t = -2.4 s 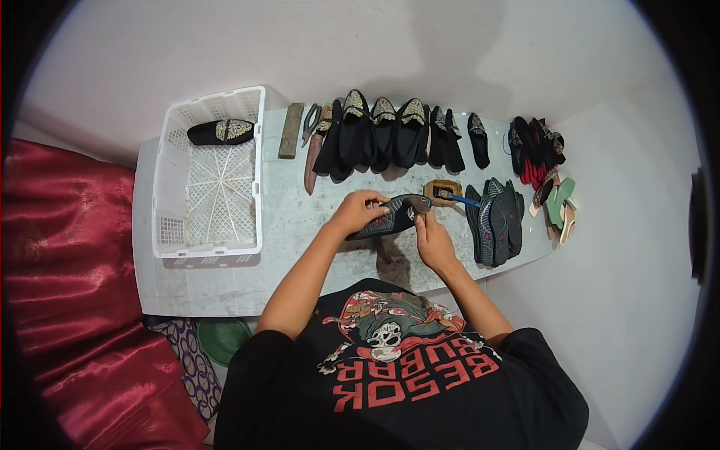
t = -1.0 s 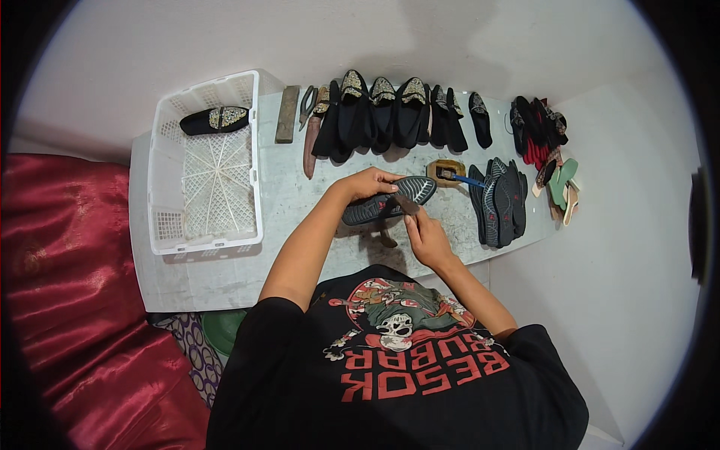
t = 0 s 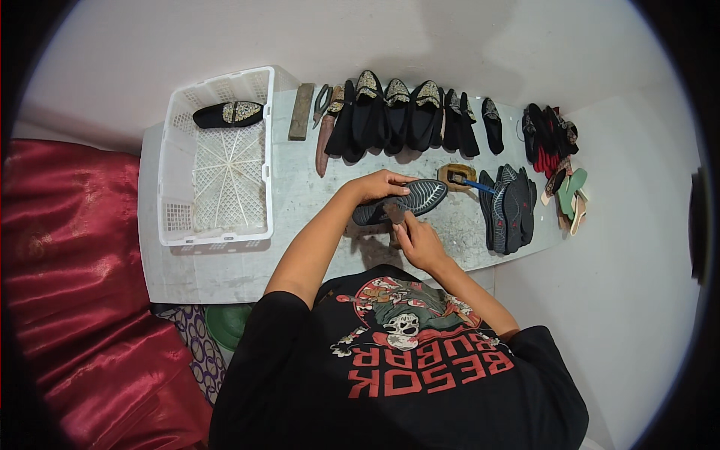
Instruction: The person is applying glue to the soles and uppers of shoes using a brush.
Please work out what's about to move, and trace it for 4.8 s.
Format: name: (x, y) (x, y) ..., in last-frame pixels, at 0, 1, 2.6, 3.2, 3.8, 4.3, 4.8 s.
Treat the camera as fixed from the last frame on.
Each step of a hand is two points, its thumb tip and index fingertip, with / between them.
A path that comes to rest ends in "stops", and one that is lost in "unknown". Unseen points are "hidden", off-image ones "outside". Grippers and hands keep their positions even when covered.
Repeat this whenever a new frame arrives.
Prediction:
black loafer with gold pattern and rubber sole: (399, 201) (397, 202) (392, 199) (398, 199) (416, 192) (461, 178) (427, 181)
hammer with wooden handle: (398, 216) (386, 220) (435, 244) stops
left hand: (410, 193)/(419, 181) (379, 193)/(378, 204) (358, 226)/(352, 200) (357, 224)/(359, 200) (378, 211)/(383, 187) (430, 171)/(425, 159) (379, 164)/(381, 179)
right hand: (396, 227)/(404, 225) (384, 228)/(390, 227) (434, 234)/(439, 238) (438, 204)/(429, 183) (451, 197)/(448, 176) (492, 194)/(492, 173) (464, 185)/(458, 188)

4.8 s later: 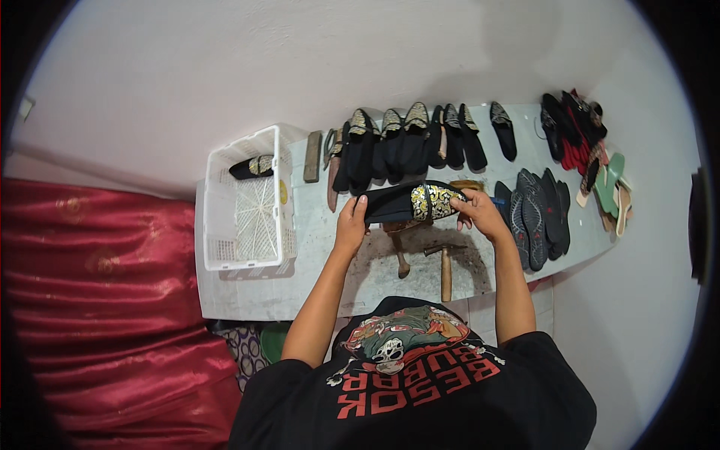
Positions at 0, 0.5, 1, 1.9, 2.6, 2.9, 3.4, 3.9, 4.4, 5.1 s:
black loafer with gold pattern and rubber sole: (412, 204) (345, 209) (251, 200) (266, 191) (259, 191) (271, 190) (271, 191) (271, 191) (266, 193) (251, 191)
left hand: (361, 196)/(370, 209) (298, 211)/(313, 220) (220, 204)/(234, 211) (239, 193)/(253, 200) (245, 197)/(251, 207) (257, 194)/(268, 201) (269, 195)/(265, 204) (273, 199)/(263, 205) (270, 200)/(262, 208) (264, 202)/(262, 203)
right hand: (451, 201)/(450, 205) (390, 196)/(387, 200) (284, 190)/(283, 196) (292, 179)/(288, 190) (265, 195)/(275, 189) (274, 224)/(278, 217) (268, 226)/(271, 219) (287, 200)/(298, 198) (281, 195)/(288, 195) (281, 229)/(277, 226)

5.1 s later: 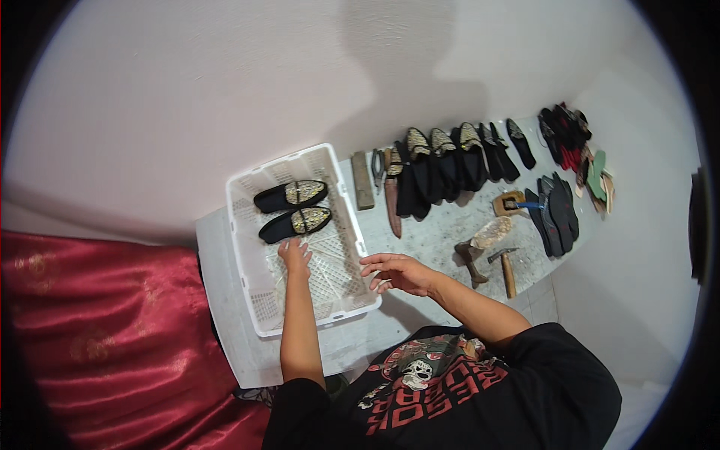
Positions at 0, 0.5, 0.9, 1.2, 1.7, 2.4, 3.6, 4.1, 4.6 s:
black loafer upper with bare tan underside: (422, 162) (422, 162) (422, 162) (420, 165) (422, 174) (438, 196) (494, 199) (485, 222) (458, 235)
left hand: (297, 237)/(287, 239) (364, 214)/(362, 207) (414, 209)/(410, 202) (422, 214)/(414, 208) (407, 192)/(416, 195) (437, 230)/(424, 202) (473, 206)/(463, 197) (460, 227)/(452, 220) (405, 250)/(402, 245)
right hand: (376, 266)/(360, 264) (422, 239)/(416, 232) (418, 212)/(416, 184) (423, 213)/(425, 198) (431, 215)/(434, 202) (457, 167)/(433, 180) (524, 177)/(494, 182) (512, 203)/(485, 213) (481, 220)/(478, 213)

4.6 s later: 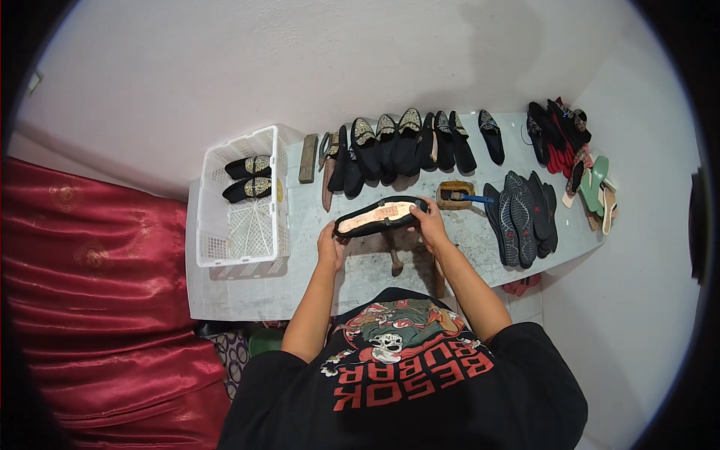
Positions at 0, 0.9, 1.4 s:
left hand: (333, 224)/(337, 220) (343, 228)/(351, 232) (345, 228)/(354, 228)

